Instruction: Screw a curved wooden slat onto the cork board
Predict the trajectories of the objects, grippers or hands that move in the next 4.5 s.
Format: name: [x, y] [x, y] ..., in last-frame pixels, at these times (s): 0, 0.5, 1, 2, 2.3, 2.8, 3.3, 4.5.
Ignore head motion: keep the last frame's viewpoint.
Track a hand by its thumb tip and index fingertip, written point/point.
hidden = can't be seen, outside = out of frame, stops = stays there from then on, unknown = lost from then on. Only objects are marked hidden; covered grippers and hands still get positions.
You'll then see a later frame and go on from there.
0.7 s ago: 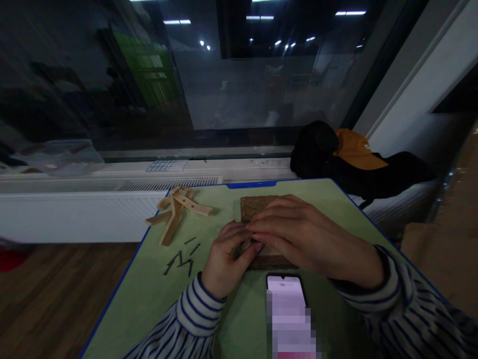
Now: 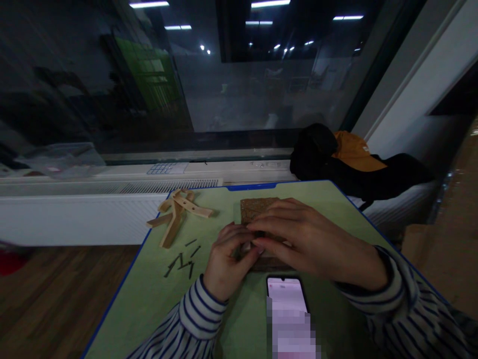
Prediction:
left hand: [258, 245]/[258, 242] [259, 246]/[263, 242] [259, 247]/[261, 241] [259, 248]/[263, 244] [257, 246]/[259, 242] [258, 248]/[266, 240] [258, 246]/[259, 242] [246, 256]/[251, 234]
right hand: [258, 245]/[245, 233] [258, 242]/[246, 238] [257, 244]/[246, 236] [256, 244]/[246, 235] [257, 245]/[242, 232] [259, 243]/[247, 235] [257, 245]/[243, 232] [260, 236]/[255, 236]

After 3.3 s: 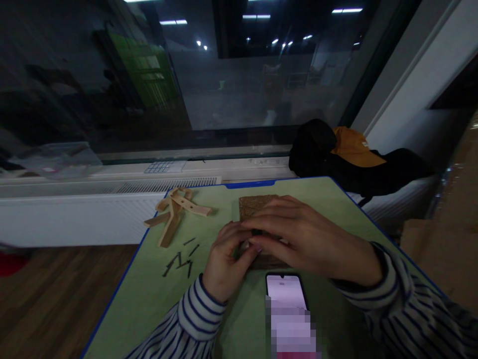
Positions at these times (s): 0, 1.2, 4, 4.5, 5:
left hand: [257, 243]/[258, 239] [245, 254]/[249, 231] unknown
right hand: [255, 243]/[240, 230] [258, 234]/[253, 233] unknown

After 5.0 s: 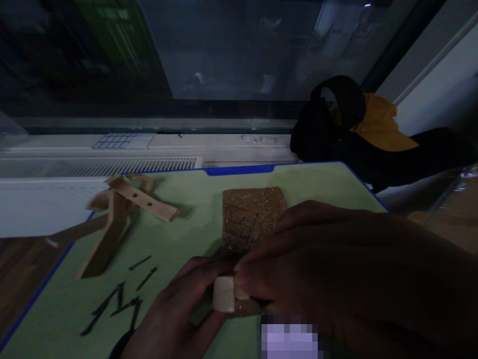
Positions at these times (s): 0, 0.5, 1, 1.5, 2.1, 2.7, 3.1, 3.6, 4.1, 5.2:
curved wooden slat with holes: hidden [266, 287] [273, 302] [287, 327] [280, 323] [280, 322] [279, 319] [282, 322] [278, 321] [277, 324]

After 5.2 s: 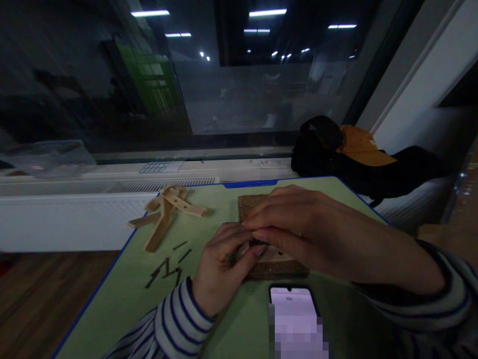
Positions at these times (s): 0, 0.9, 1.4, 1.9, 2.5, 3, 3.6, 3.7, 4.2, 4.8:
short black screwdriver: [255, 241] [255, 240] [259, 235] hidden hidden [263, 233] [265, 239] [263, 242] [263, 236] [264, 241]
curved wooden slat with holes: [273, 254] [265, 254] [264, 258] [252, 255] [252, 256] [258, 253] [280, 257] stops
left hand: [261, 247]/[264, 240] [262, 263]/[254, 229] [262, 270]/[254, 235] [259, 261]/[256, 234] [260, 261]/[259, 236] [261, 259]/[256, 233] [268, 242]/[261, 230] [266, 245]/[258, 235] [262, 248]/[256, 239] [263, 250]/[256, 237]
right hand: [258, 238]/[244, 239] [259, 240]/[238, 234] [263, 236]/[243, 236] [266, 235]/[260, 242] [266, 233]/[249, 237] [266, 233]/[255, 240] [273, 234]/[254, 234] [270, 237]/[251, 235] [270, 241]/[247, 235] [270, 241]/[259, 239]

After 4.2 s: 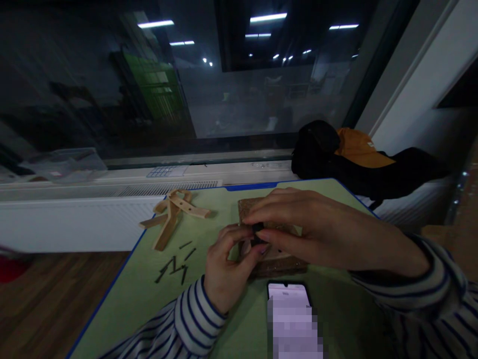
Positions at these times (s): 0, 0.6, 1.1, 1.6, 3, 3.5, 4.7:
short black screwdriver: [258, 232] [259, 237] [260, 239] [258, 239] [259, 234] [260, 239] [260, 242]
left hand: [260, 245]/[254, 237] [261, 247]/[254, 235] [261, 247]/[253, 234] [262, 246]/[254, 234] [261, 245]/[261, 239] [262, 247]/[265, 238] [262, 249]/[267, 238]
right hand: [263, 237]/[244, 231] [263, 236]/[255, 235] [264, 236]/[252, 234] [261, 237]/[249, 234] [262, 236]/[242, 234] [262, 232]/[250, 234] [262, 234]/[249, 233]

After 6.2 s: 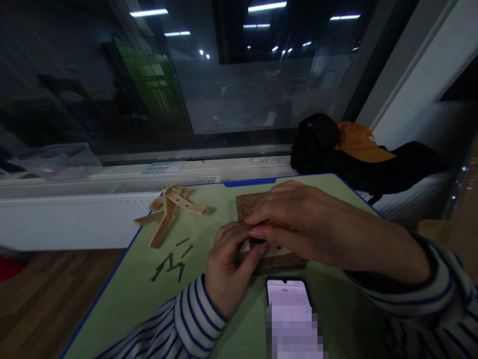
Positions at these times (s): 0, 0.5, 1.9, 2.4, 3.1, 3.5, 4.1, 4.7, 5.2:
short black screwdriver: [256, 239] [258, 237] [258, 236] [251, 236] [249, 232] stops
curved wooden slat with holes: [274, 249] [273, 249] [272, 247] [265, 250] [253, 248] stops
left hand: [260, 246]/[260, 233] [258, 245]/[258, 237] [256, 245]/[263, 237] [257, 258]/[255, 227] stops
right hand: [255, 237]/[247, 233] [260, 233]/[246, 240] [258, 234]/[250, 241] [256, 238]/[250, 245] [257, 232]/[256, 249] [252, 234]/[236, 231] [259, 233]/[239, 229] [257, 232]/[244, 232] [262, 231]/[254, 242]

